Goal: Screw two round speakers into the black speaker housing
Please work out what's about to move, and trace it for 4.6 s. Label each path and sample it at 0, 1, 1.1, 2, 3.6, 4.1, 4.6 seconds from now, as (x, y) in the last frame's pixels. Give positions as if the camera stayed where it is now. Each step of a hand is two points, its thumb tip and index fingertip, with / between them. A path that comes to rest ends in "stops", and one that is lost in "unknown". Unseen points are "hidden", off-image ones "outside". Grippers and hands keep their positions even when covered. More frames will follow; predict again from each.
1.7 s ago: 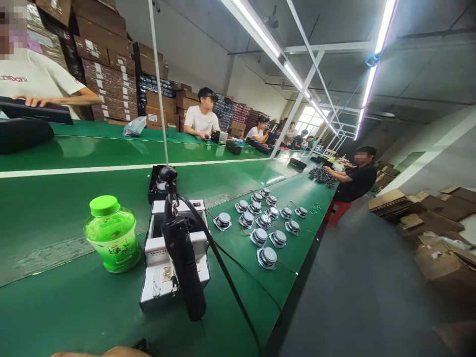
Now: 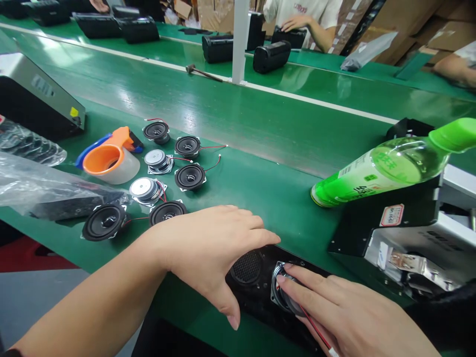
round speaker with wire: (292, 291) (292, 289) (292, 288) (291, 288) (314, 292) (384, 354) (384, 354)
black electric screwdriver: (450, 319) (450, 319) (450, 319) (450, 319) (450, 319) (473, 278) (430, 272)
left hand: (243, 327)/(280, 246) (244, 333)/(281, 244) (244, 331)/(281, 245) (241, 326)/(281, 245) (232, 323)/(281, 241) unknown
right hand: (328, 302)/(283, 283) (310, 301)/(289, 286) (309, 301)/(289, 286) (308, 305)/(287, 288) (339, 309)/(324, 294) outside (473, 308)/outside

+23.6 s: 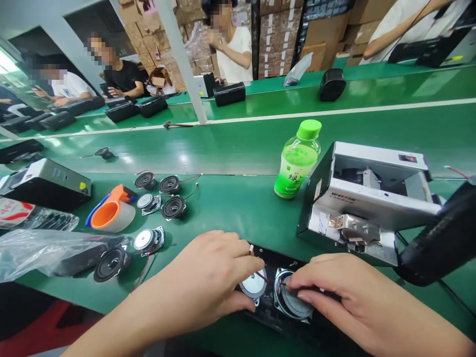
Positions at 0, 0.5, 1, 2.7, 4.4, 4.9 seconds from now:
black speaker housing: (271, 293) (271, 293) (271, 293) (293, 299) (318, 316) (317, 317)
round speaker with wire: (295, 296) (296, 292) (294, 292) (328, 296) stops
round speaker with wire: (253, 283) (254, 276) (254, 277) (266, 282) (292, 290) (294, 289)
black electric screwdriver: (443, 238) (443, 238) (443, 238) (468, 219) hidden (408, 272)
left hand: (258, 303)/(264, 271) (240, 289)/(259, 267) (244, 295)/(256, 267) (226, 299)/(262, 251) (272, 340)/(298, 287) (271, 342)/(296, 283)
right hand: (307, 289)/(287, 293) (306, 291)/(288, 297) (305, 292)/(287, 296) (446, 251)/outside unknown

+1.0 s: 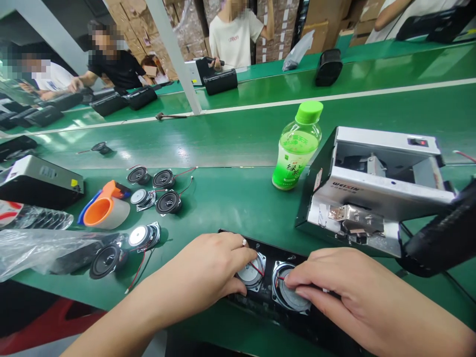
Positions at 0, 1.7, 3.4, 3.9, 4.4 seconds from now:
black speaker housing: (268, 280) (290, 292) (316, 308) stops
round speaker with wire: (292, 288) (327, 292) stops
round speaker with wire: (251, 271) (263, 276) (289, 284) stops
black electric screwdriver: (443, 233) outside hidden (422, 272) (398, 266)
left hand: (241, 290)/(253, 261) (223, 294)/(259, 246) (269, 333)/(296, 281) (268, 335)/(294, 277) (276, 335)/(293, 275)
right hand: (303, 286)/(285, 290) (454, 241)/outside unknown

